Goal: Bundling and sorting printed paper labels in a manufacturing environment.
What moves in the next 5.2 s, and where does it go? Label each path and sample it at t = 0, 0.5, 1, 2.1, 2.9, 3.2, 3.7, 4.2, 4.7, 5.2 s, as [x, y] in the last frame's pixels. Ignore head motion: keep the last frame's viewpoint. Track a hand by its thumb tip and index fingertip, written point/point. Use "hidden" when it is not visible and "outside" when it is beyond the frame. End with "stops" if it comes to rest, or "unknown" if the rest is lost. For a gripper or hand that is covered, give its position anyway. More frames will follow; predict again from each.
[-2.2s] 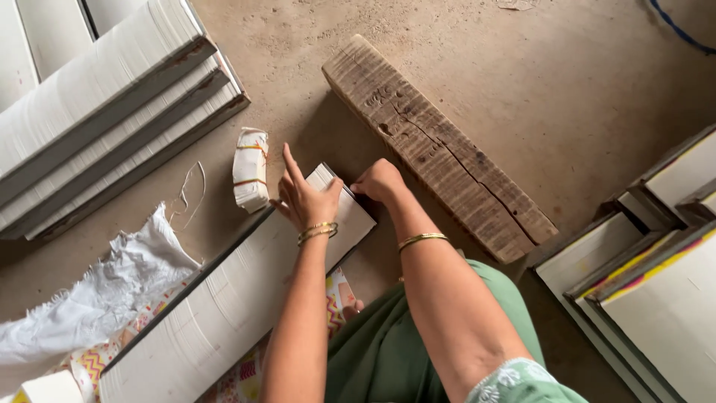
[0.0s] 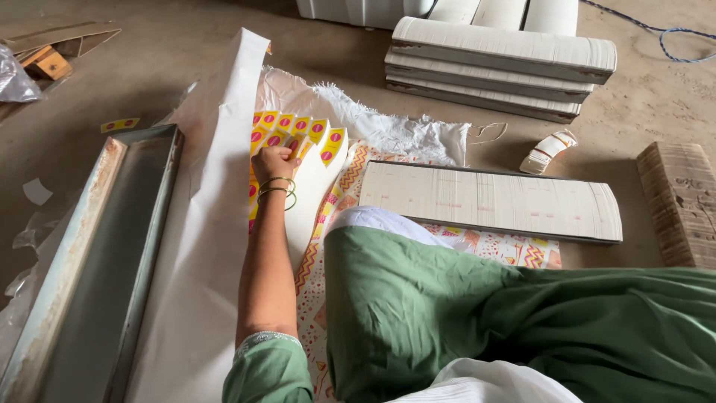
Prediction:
small stack of yellow and pink labels: [280, 143] [292, 151] [390, 275] [418, 276] [496, 277] [490, 276] [489, 282] [499, 284] [370, 272] [382, 270]
thin bunch of yellow and pink labels: hidden hidden hidden hidden [286, 181] [259, 176] [470, 244] hidden hidden hidden
left hand: [300, 160]/[289, 149] [287, 161]/[286, 166] [374, 284]/[383, 263] [396, 270]/[402, 265] [286, 199]/[274, 186] [267, 191]/[263, 184] [430, 238]/[448, 226] [475, 279]/[493, 262] [366, 277]/[369, 263] [376, 270]/[377, 250]

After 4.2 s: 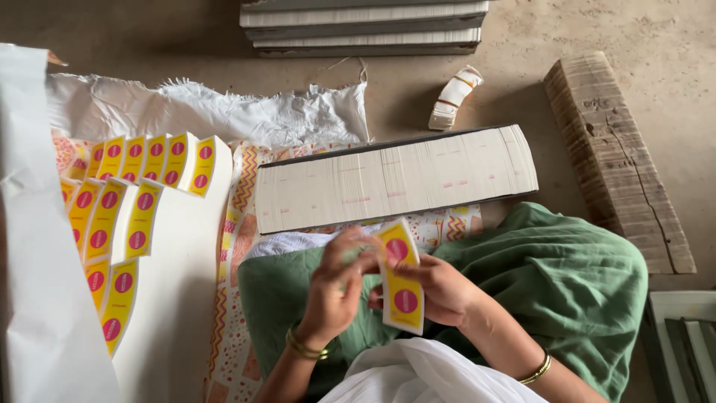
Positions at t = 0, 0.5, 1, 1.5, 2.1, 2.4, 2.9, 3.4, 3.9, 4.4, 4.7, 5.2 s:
small stack of yellow and pink labels: [401, 276] [270, 286] [282, 282] [503, 144] [548, 132] [549, 124] [544, 142] [531, 153] [526, 157] stops
left hand: [373, 278]/[386, 259] [268, 291]/[265, 277] [271, 287]/[268, 262] [390, 233]/[388, 213] [533, 112]/[525, 89] [530, 105]/[536, 99] [522, 133]/[519, 92] [530, 137]/[511, 82] [526, 136]/[499, 83] [533, 134]/[505, 82] stops
right hand: [401, 251]/[378, 256] [302, 289]/[286, 273] [313, 287]/[298, 266] [526, 142]/[521, 132] [557, 126]/[562, 120] [564, 115]/[565, 106] [546, 124]/[551, 120] [533, 136]/[539, 135] [523, 137]/[530, 136] stops

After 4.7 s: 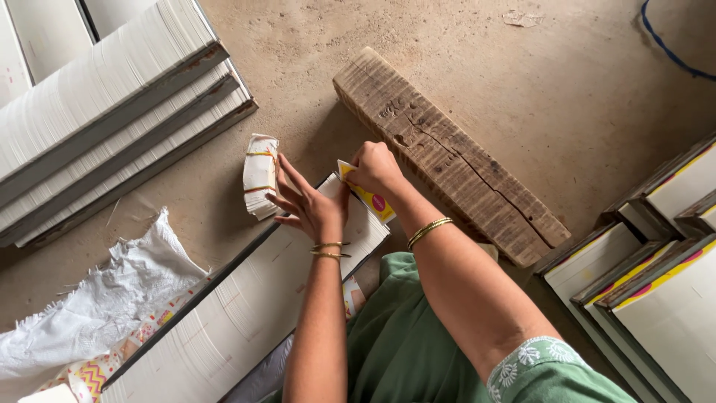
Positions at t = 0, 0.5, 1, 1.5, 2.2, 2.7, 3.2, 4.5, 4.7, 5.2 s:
right hand: [350, 179]/[354, 168] [348, 179]/[354, 171] [347, 181]/[348, 172] [345, 180]/[345, 172] [379, 207]/[384, 196] [384, 210]/[385, 202] [392, 212]/[389, 208] [350, 170]/[354, 163] [349, 169]/[354, 158] [368, 197]/[376, 191]

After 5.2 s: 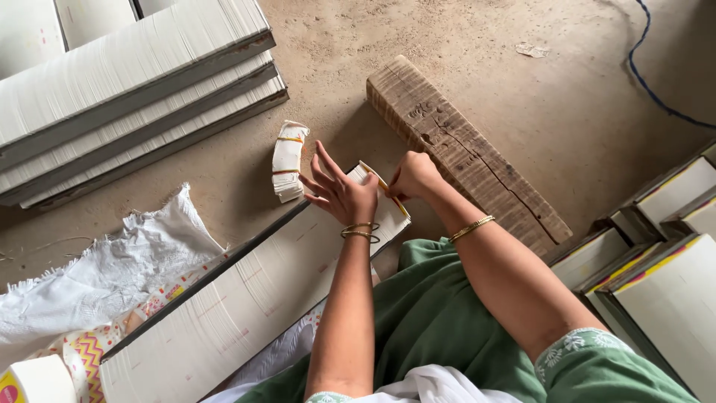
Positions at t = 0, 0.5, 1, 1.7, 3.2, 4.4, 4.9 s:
rubber-banded bundle of labels: hidden hidden hidden hidden [475, 359] [353, 258] [336, 146]
left hand: [371, 175]/[316, 143] [373, 177]/[316, 144] [372, 174]/[313, 144] [376, 175]/[315, 145] [388, 353]/[386, 327] [368, 277]/[295, 230] [335, 151]/[288, 111]
right hand: [388, 194]/[395, 190] [395, 198]/[400, 194] [395, 199]/[401, 194] [379, 177]/[383, 171] [492, 277]/[502, 272] [376, 215]/[347, 244] [405, 114]/[409, 99]

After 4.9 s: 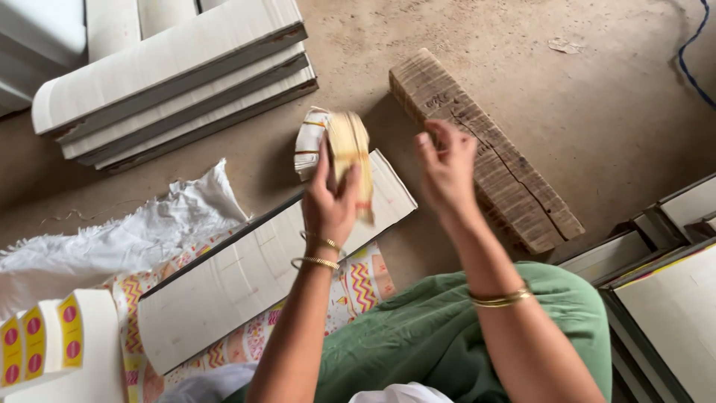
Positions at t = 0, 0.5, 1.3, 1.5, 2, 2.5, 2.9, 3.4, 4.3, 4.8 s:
rubber-banded bundle of labels: [350, 160] [360, 100] [411, 167] [399, 111] [290, 264] [331, 322] outside [104, 355] [152, 285] [228, 289]
left hand: [355, 165]/[321, 131] [365, 114]/[350, 85] [411, 178]/[410, 155] [384, 122]/[379, 94] [288, 282]/[265, 256] [332, 322]/[312, 294] outside [138, 333]/[105, 317] [182, 282]/[157, 264] [243, 280]/[223, 258]
right hand: [422, 136]/[428, 123] [462, 127]/[453, 122] [490, 125]/[480, 120] [488, 123]/[477, 119] [450, 139]/[440, 140] [433, 165]/[427, 167] [432, 181]/[432, 177] [423, 195]/[424, 189] [407, 196]/[407, 190] [406, 195]/[406, 189]

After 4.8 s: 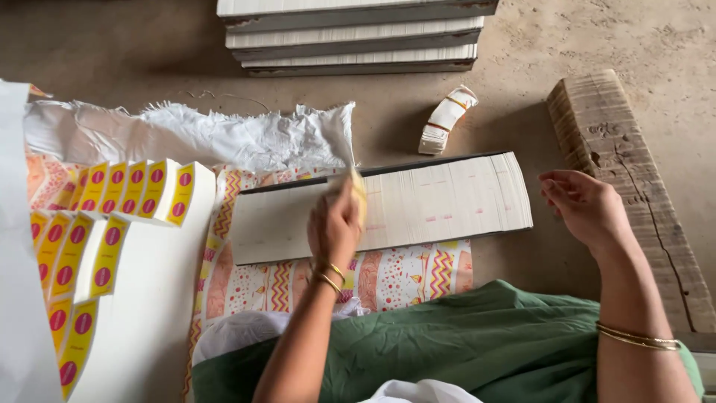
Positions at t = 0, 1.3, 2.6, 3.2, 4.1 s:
rubber-banded bundle of labels: [355, 199] [512, 162] [237, 199] [178, 191] [242, 197]
left hand: [357, 201]/[349, 175] [510, 178]/[520, 150] [251, 218]/[236, 197] [195, 212]/[160, 193] [264, 207]/[252, 181]
right hand: [545, 186]/[544, 181] [597, 152]/[583, 151] [590, 177]/[586, 177] [571, 189]/[568, 188] [565, 178]/[560, 179]

